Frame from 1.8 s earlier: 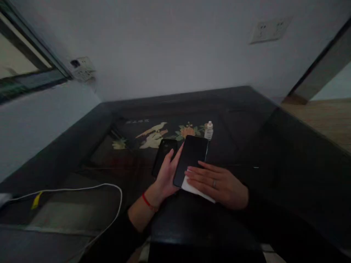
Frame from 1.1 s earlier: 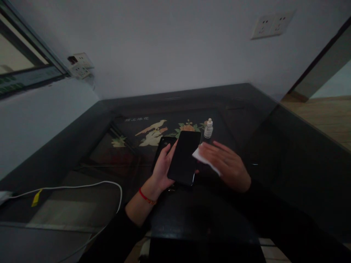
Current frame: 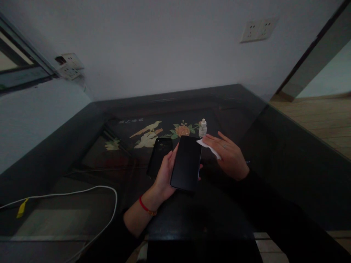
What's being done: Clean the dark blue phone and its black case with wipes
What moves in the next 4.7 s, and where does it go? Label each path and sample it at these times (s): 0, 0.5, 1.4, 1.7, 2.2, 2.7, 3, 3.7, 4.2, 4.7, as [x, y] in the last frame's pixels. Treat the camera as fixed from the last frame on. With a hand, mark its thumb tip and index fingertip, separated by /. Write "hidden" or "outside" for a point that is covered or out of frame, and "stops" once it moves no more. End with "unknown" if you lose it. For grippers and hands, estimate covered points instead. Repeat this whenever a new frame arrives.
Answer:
dark blue smartphone: [186, 163] [187, 162] [187, 161] [185, 158] [177, 154] [179, 157] [183, 159] [191, 173] [191, 175] [191, 175]
white wipe: [208, 148] [204, 150] [184, 163] [181, 170] [189, 162] [200, 152] [199, 163] [208, 149] [196, 156] [193, 159]
left hand: [175, 150]/[182, 142] [173, 152]/[179, 143] [174, 155]/[177, 146] [171, 154]/[174, 145] [166, 149]/[175, 139] [171, 153]/[172, 141] [176, 151]/[187, 149] [183, 158]/[204, 163] [183, 158]/[200, 160] [182, 157]/[196, 156]
right hand: [213, 149]/[200, 140] [207, 154]/[195, 144] [190, 160]/[177, 152] [188, 166]/[175, 158] [190, 169]/[178, 162] [200, 152]/[191, 145] [197, 166]/[186, 151] [209, 150]/[200, 136] [199, 159]/[187, 149] [196, 162]/[183, 153]

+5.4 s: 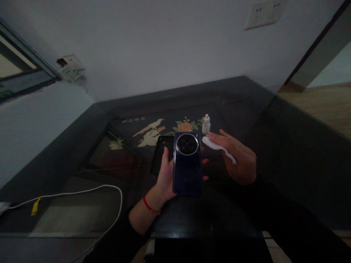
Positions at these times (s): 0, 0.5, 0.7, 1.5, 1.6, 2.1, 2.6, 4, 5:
dark blue smartphone: [187, 163] [194, 169] [185, 162] [184, 159] [187, 161] [194, 167] [190, 165] [176, 153] [181, 157]
white wipe: [218, 148] [213, 146] [210, 149] [204, 162] [208, 152] [187, 174] [191, 173] [196, 166] [185, 164]
left hand: [167, 146]/[194, 145] [174, 151]/[203, 152] [164, 147]/[191, 144] [167, 147]/[188, 143] [169, 148]/[190, 145] [176, 153]/[200, 155] [173, 150]/[196, 148] [158, 144]/[181, 140] [166, 149]/[186, 144]
right hand: [219, 149]/[208, 137] [216, 147]/[202, 137] [214, 150]/[200, 141] [207, 162]/[193, 154] [209, 158]/[195, 148] [189, 173]/[176, 169] [194, 175]/[180, 170] [199, 174]/[183, 169] [193, 163]/[179, 157]

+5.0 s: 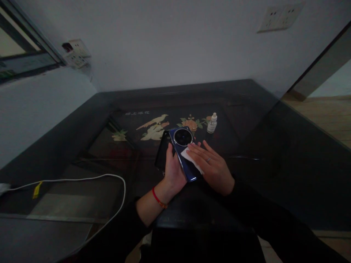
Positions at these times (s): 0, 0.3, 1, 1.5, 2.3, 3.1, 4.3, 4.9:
dark blue smartphone: [186, 153] [186, 152] [195, 160] [198, 162] [195, 162] [203, 173] [197, 164] [195, 163]
white wipe: [192, 159] [196, 157] [193, 164] [199, 165] [202, 196] [213, 152] [224, 160] [216, 159]
left hand: [172, 143]/[192, 141] [172, 144]/[192, 140] [178, 144]/[200, 145] [183, 144]/[208, 150] [181, 143]/[207, 148] [190, 149]/[214, 155] [180, 144]/[205, 148] [180, 144]/[204, 148]
right hand: [199, 158]/[186, 151] [201, 158]/[189, 151] [197, 164]/[183, 158] [201, 172]/[187, 166] [207, 190]/[195, 188] [218, 155]/[205, 144] [222, 162]/[214, 155] [217, 162]/[207, 154]

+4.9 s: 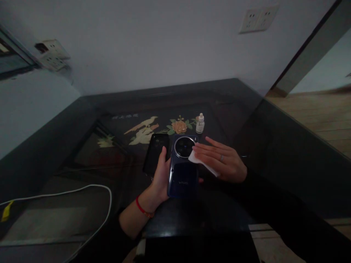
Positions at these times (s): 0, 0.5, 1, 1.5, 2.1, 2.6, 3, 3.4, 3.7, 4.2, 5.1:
dark blue smartphone: [183, 166] [186, 168] [190, 174] [189, 170] [185, 167] [189, 170] [188, 168] [186, 168] [185, 167] [194, 177] [183, 162]
white wipe: [202, 161] [200, 156] [193, 156] [195, 155] [199, 155] [199, 152] [195, 156] [195, 156] [205, 151] [207, 145] [189, 166]
left hand: [167, 147]/[191, 150] [170, 150]/[193, 153] [176, 153]/[198, 157] [173, 152]/[196, 154] [170, 149]/[192, 149] [174, 152]/[197, 153] [175, 151]/[196, 152] [170, 150]/[193, 150] [168, 148]/[192, 148] [178, 153]/[204, 159] [165, 149]/[186, 146]
right hand: [203, 165]/[193, 157] [201, 160]/[191, 151] [198, 160]/[185, 151] [199, 162]/[185, 155] [203, 162]/[188, 156] [203, 156]/[191, 145] [201, 161]/[187, 152] [201, 161]/[188, 152] [206, 154]/[196, 144] [207, 142]/[197, 141] [194, 166]/[182, 161]

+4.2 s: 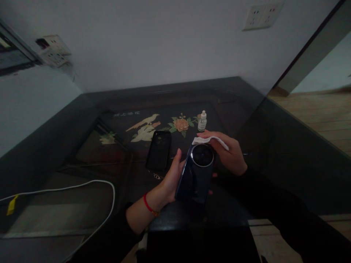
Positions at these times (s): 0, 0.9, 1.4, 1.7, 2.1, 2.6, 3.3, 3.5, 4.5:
dark blue smartphone: [196, 173] [185, 159] [194, 174] [193, 170] [185, 161] [194, 172] [183, 158] [182, 156] [194, 149]
white wipe: [211, 141] [193, 162] [198, 149] [191, 159] [199, 160] [197, 152] [210, 139] [210, 140] [214, 143]
left hand: [181, 150]/[206, 156] [168, 146]/[188, 143] [183, 151]/[201, 153] [180, 150]/[201, 153] [169, 145]/[192, 144] [181, 150]/[203, 159] [166, 141]/[189, 141] [165, 141]/[188, 141] [169, 141]/[172, 132]
right hand: [210, 139]/[200, 138] [196, 163]/[185, 157] [203, 151]/[190, 143] [195, 163]/[183, 158] [201, 166]/[191, 160] [203, 156]/[190, 150] [215, 142]/[203, 138] [207, 147]/[201, 139] [198, 145]/[193, 146]

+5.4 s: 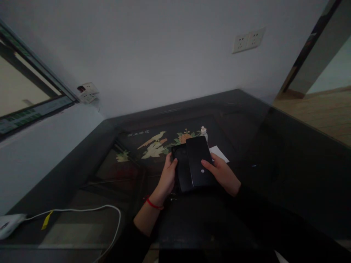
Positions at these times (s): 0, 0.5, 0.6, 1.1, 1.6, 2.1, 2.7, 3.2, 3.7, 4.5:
dark blue smartphone: [201, 161] [198, 164] [196, 165] [193, 165] [187, 162] [183, 160] [184, 160] [186, 162] [200, 176] [202, 179]
black phone case: [184, 168] [183, 164] [183, 167] [187, 167] [181, 164] [178, 161] [182, 161] [184, 162] [200, 174] [202, 177]
left hand: [178, 158]/[175, 151] [186, 160]/[183, 149] [186, 160]/[183, 150] [192, 163]/[183, 149] [185, 159]/[177, 150] [183, 158]/[173, 144] [183, 158]/[173, 146] [186, 161]/[177, 145] [201, 174]/[191, 152] [204, 178]/[196, 154]
right hand: [201, 160]/[200, 158] [199, 165]/[203, 165] [199, 166]/[202, 165] [197, 170]/[202, 164] [200, 168]/[195, 157] [197, 176]/[195, 175] [196, 176]/[199, 176] [200, 162]/[197, 160] [207, 153]/[204, 156] [206, 155]/[201, 153]

